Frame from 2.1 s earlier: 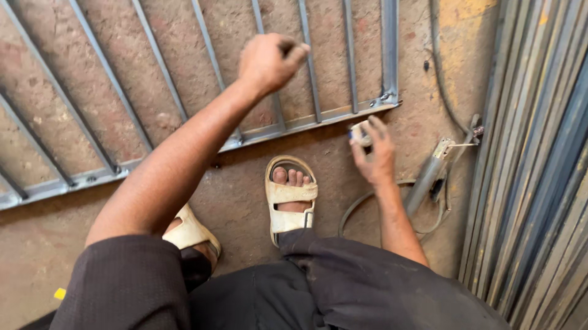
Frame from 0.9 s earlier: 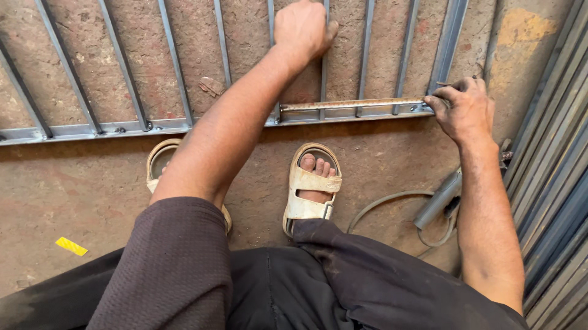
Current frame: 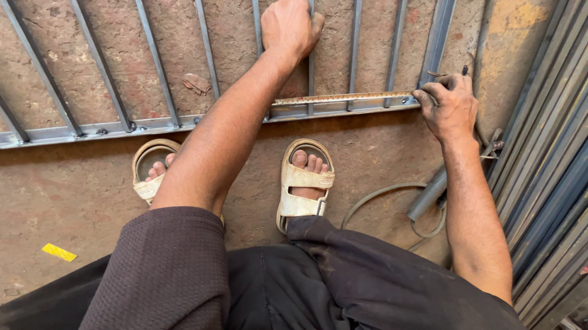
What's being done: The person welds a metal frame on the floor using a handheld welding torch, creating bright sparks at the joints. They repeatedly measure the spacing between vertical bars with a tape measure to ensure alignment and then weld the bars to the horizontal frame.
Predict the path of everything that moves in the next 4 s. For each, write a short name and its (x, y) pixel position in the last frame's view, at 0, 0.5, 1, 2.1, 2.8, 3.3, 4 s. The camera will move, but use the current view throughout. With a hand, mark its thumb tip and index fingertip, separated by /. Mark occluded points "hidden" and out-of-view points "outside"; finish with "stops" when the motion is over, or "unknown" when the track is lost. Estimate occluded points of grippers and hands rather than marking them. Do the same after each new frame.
left hand: (320, 15)/(304, 16) (319, 13)/(304, 19) (317, 15)/(300, 22) (318, 15)/(301, 15) (315, 13)/(301, 11) (315, 10)/(304, 14) outside
right hand: (416, 94)/(425, 92) (416, 93)/(425, 90) (415, 94)/(425, 91) (413, 96)/(423, 93) (412, 97)/(422, 94) (413, 98)/(422, 97) (409, 116)/(420, 111)

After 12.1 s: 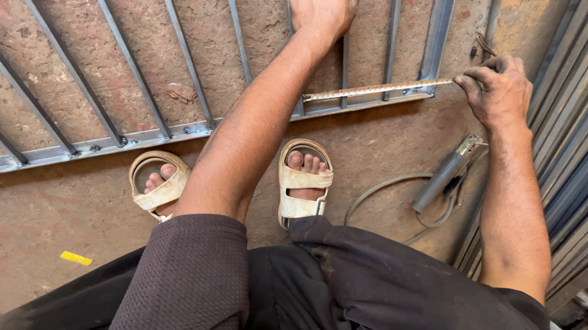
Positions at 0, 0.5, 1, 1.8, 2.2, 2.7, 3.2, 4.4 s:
tape measure: (472, 81) (470, 84) (479, 116) (291, 102) (307, 93) (308, 95) hidden (342, 97)
right hand: (460, 83)/(468, 78) (458, 86)/(467, 80) (473, 111)/(478, 110) (372, 119)/(368, 122) (389, 117)/(392, 113) (401, 97)/(410, 94) (400, 97)/(406, 97) (401, 103)/(407, 104)

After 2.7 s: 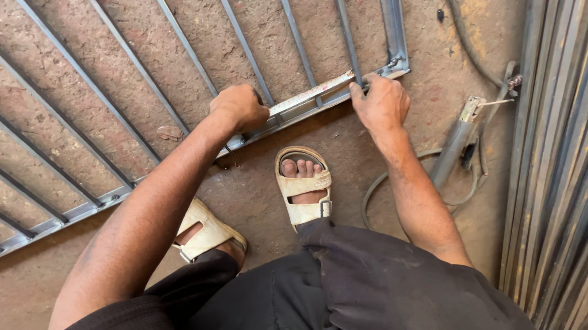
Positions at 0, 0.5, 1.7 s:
tape measure: (261, 108) hidden (291, 102)

